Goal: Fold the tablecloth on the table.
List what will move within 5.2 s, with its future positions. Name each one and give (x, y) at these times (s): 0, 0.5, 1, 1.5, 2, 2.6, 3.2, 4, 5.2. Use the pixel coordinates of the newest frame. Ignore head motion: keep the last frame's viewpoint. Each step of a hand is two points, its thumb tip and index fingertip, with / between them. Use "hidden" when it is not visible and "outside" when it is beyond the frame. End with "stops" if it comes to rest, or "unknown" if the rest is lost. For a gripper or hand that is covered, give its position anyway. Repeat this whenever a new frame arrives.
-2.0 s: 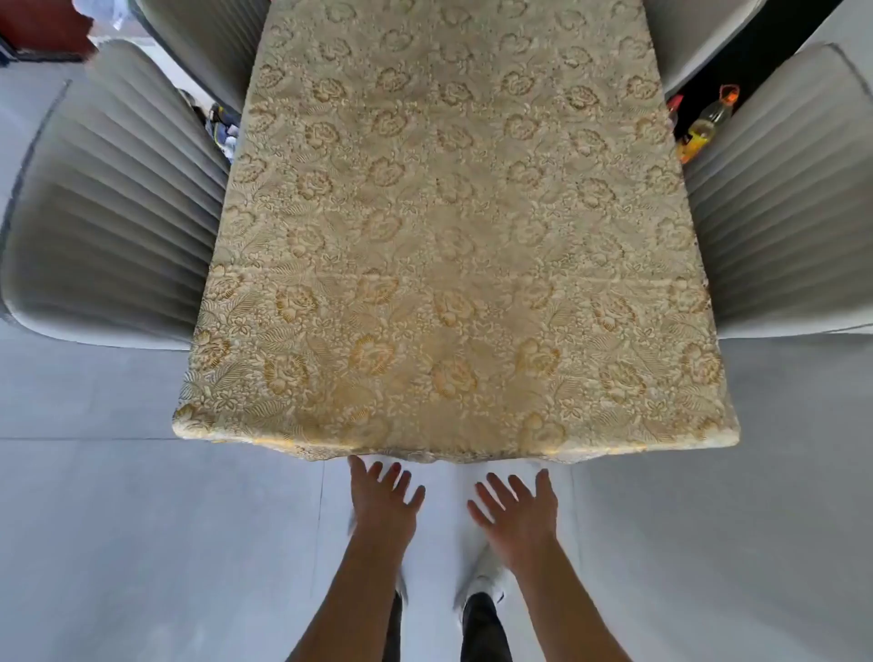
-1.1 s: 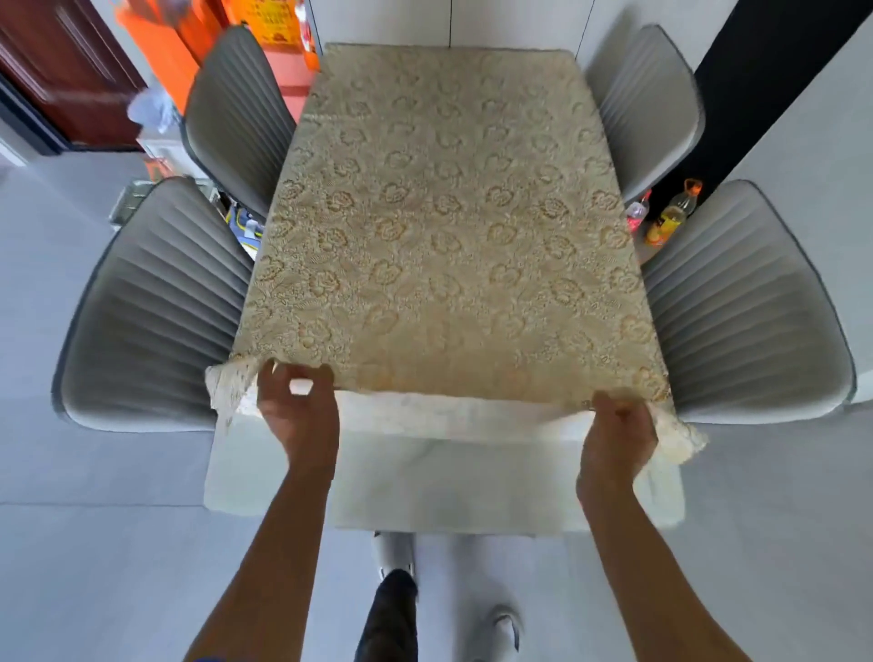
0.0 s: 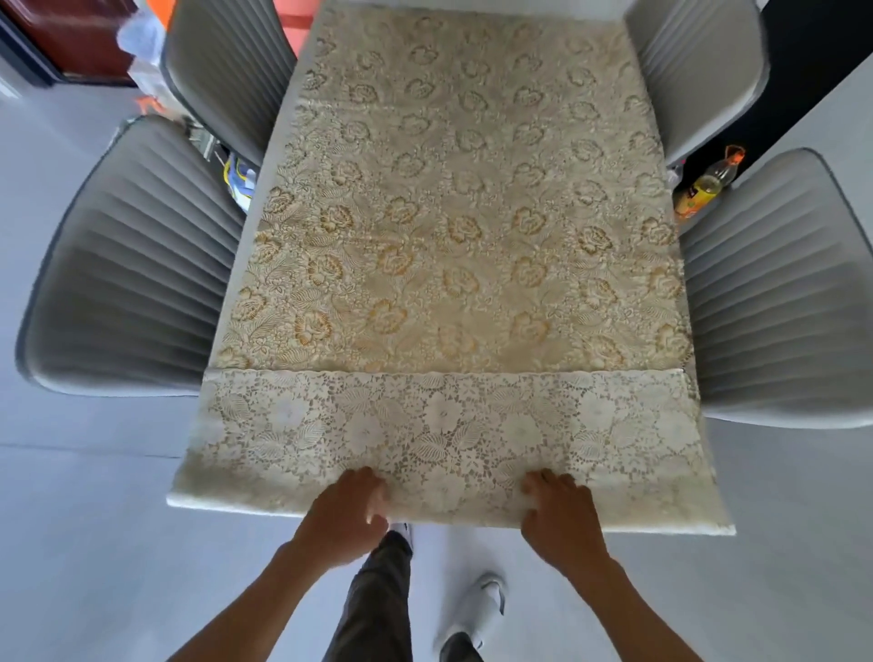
gold and cream lace tablecloth: (461, 287) (463, 284) (460, 289) (468, 233) (455, 231) (455, 231) (455, 231) (477, 209) (486, 192)
left hand: (381, 514)/(388, 497) (379, 404)/(384, 363) (361, 390)/(370, 376) (404, 199)/(395, 157) (514, 329)/(495, 273) (786, 405)/(747, 330) (743, 289)/(691, 249) (637, 245)/(592, 237) (636, 212)/(593, 198)
right hand: (533, 514)/(524, 497) (548, 411)/(533, 370) (576, 407)/(565, 404) (597, 230)/(615, 185) (600, 350)/(610, 301) outside outside (612, 195)/(601, 181) (591, 116)/(592, 126)

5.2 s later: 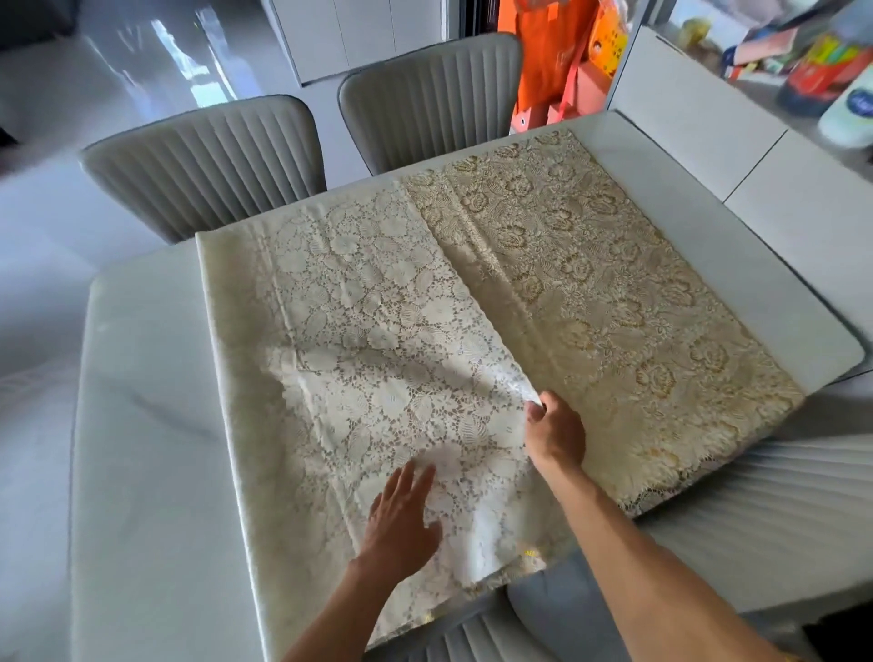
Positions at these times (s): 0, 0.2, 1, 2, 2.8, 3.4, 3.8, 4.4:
left hand: (440, 515)/(430, 452) (459, 519)/(453, 458) (80, 625)/(70, 528) outside (24, 46)/outside outside (296, 1)/outside (445, 44)/(490, 30)
right hand: (539, 399)/(537, 409) (575, 407)/(597, 386) (151, 602)/(191, 542) (38, 289)/(84, 264) (84, 73)/(133, 82) (224, 33)/(252, 46) (291, 28)/(310, 53) (434, 71)/(443, 100)

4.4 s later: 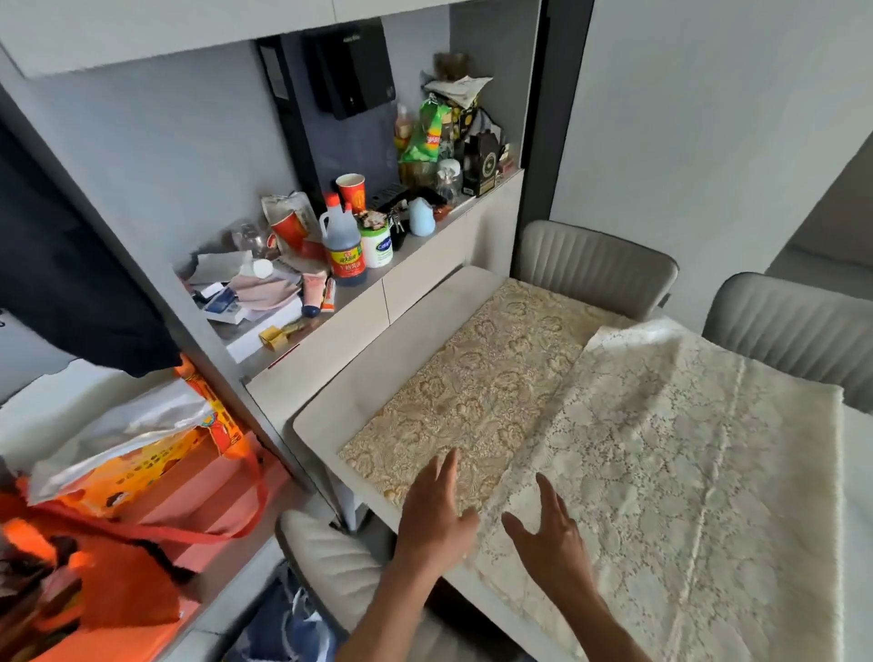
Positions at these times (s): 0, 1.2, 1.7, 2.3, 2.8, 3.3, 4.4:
gold and cream lace tablecloth: (628, 471) (613, 472) (605, 465) (561, 449) (555, 437) (547, 436) (504, 431)
left hand: (473, 503)/(453, 440) (517, 501)/(505, 486) (494, 464)/(483, 456) (390, 414)/(381, 418) (377, 406)/(371, 414) (373, 402)/(369, 407) (605, 520)/(599, 458)
right hand: (502, 509)/(540, 469) (532, 472)/(540, 457) (510, 428)/(527, 426) (461, 424)/(474, 413) (444, 440)/(456, 423) (436, 448)/(444, 430) (668, 562)/(693, 514)

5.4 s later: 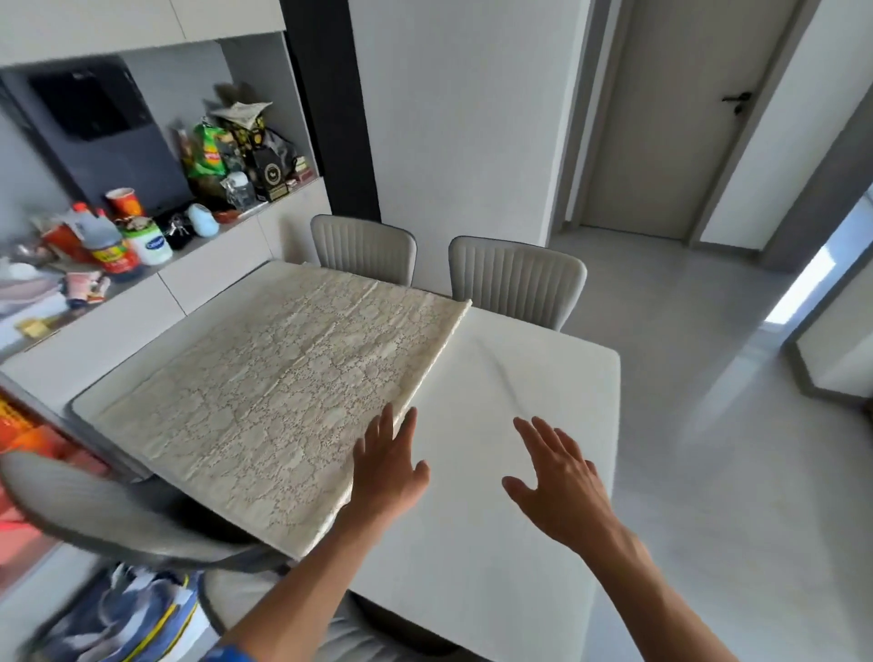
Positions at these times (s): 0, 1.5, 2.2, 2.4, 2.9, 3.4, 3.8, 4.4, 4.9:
gold and cream lace tablecloth: (286, 389) (286, 389) (313, 388) (314, 386) (362, 402) (478, 441) (499, 448) (484, 438) (465, 446)
left hand: (421, 456)/(407, 403) (436, 443)/(399, 425) (394, 433)/(385, 432) (387, 435)/(380, 431) (450, 464)/(431, 445) (623, 530)/(590, 506) (677, 562)/(654, 537) (560, 418)/(534, 415) (521, 349)/(497, 346)
right hand: (503, 471)/(521, 411) (486, 384)/(462, 369) (442, 356)/(433, 354) (441, 355)/(427, 350) (506, 355)/(494, 354) (631, 385)/(615, 390) (653, 386)/(636, 393) (580, 345)/(566, 352) (509, 311)/(500, 308)

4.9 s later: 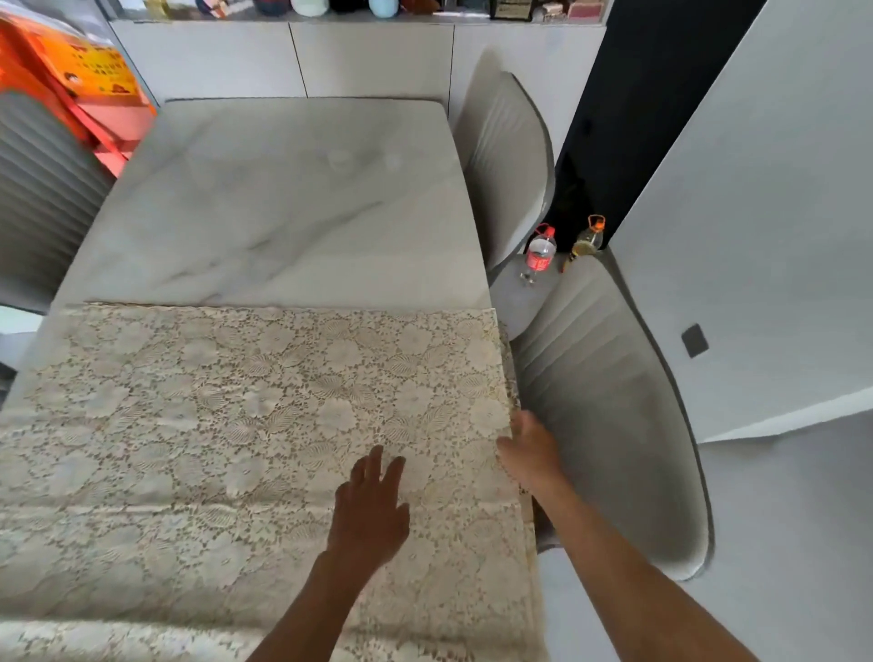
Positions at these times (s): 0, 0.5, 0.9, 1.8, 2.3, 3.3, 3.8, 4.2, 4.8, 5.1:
gold and cream lace tablecloth: (266, 478) (307, 437) (313, 431) (301, 440) (309, 443) (309, 474) (255, 504) (238, 499) (252, 427) (267, 419)
left hand: (406, 497)/(398, 450) (436, 450)/(391, 417) (461, 444)/(411, 400) (457, 447)/(409, 400) (470, 458)/(427, 408) (286, 562)/(270, 512) (120, 640)/(138, 599) (44, 637)/(83, 606) (104, 391)/(117, 387) (138, 337)/(148, 334)
right hand: (500, 433)/(510, 413) (489, 335)/(491, 335) (479, 339)/(495, 310) (485, 338)/(492, 347) (495, 347)/(499, 351) (416, 507)/(405, 464) (358, 635)/(354, 602) (369, 588)/(368, 600) (384, 381)/(388, 376) (396, 334)/(399, 335)

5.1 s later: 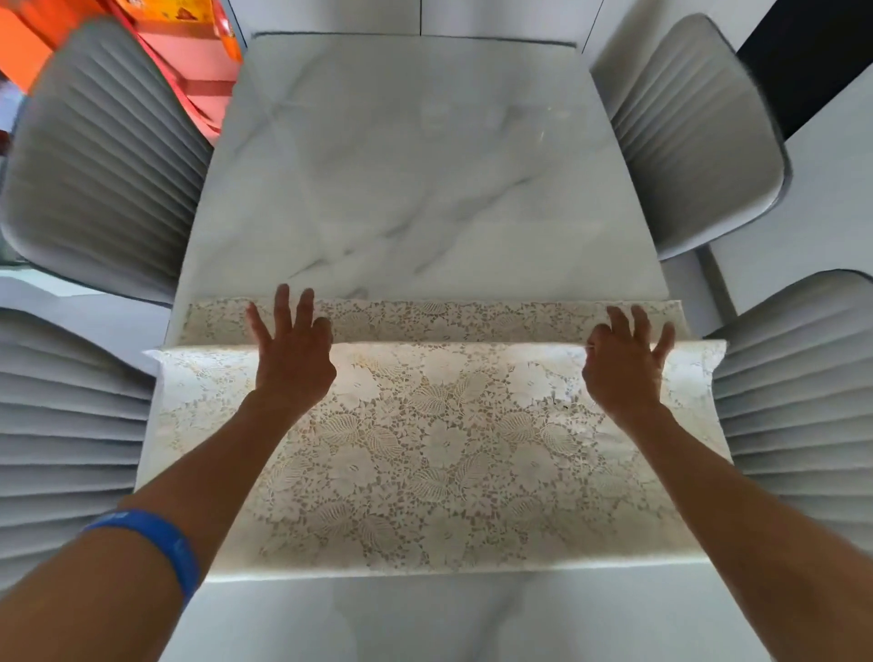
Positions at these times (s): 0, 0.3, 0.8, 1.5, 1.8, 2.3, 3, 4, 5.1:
gold and cream lace tablecloth: (439, 444) (438, 429) (443, 418) (467, 421) (467, 421) (448, 420) (502, 441) outside hidden
left hand: (307, 352)/(314, 347) (317, 314)/(321, 304) (401, 410)/(382, 370) (301, 542)/(273, 496) (291, 547)/(265, 507) (182, 522)/(157, 540) (251, 494)/(240, 493) unknown
right hand: (603, 358)/(602, 357) (594, 320)/(591, 311) (477, 403)/(499, 362) (439, 440)/(452, 392) (355, 517)/(359, 458) (347, 540)/(335, 488) (326, 425)/(260, 324) outside unknown

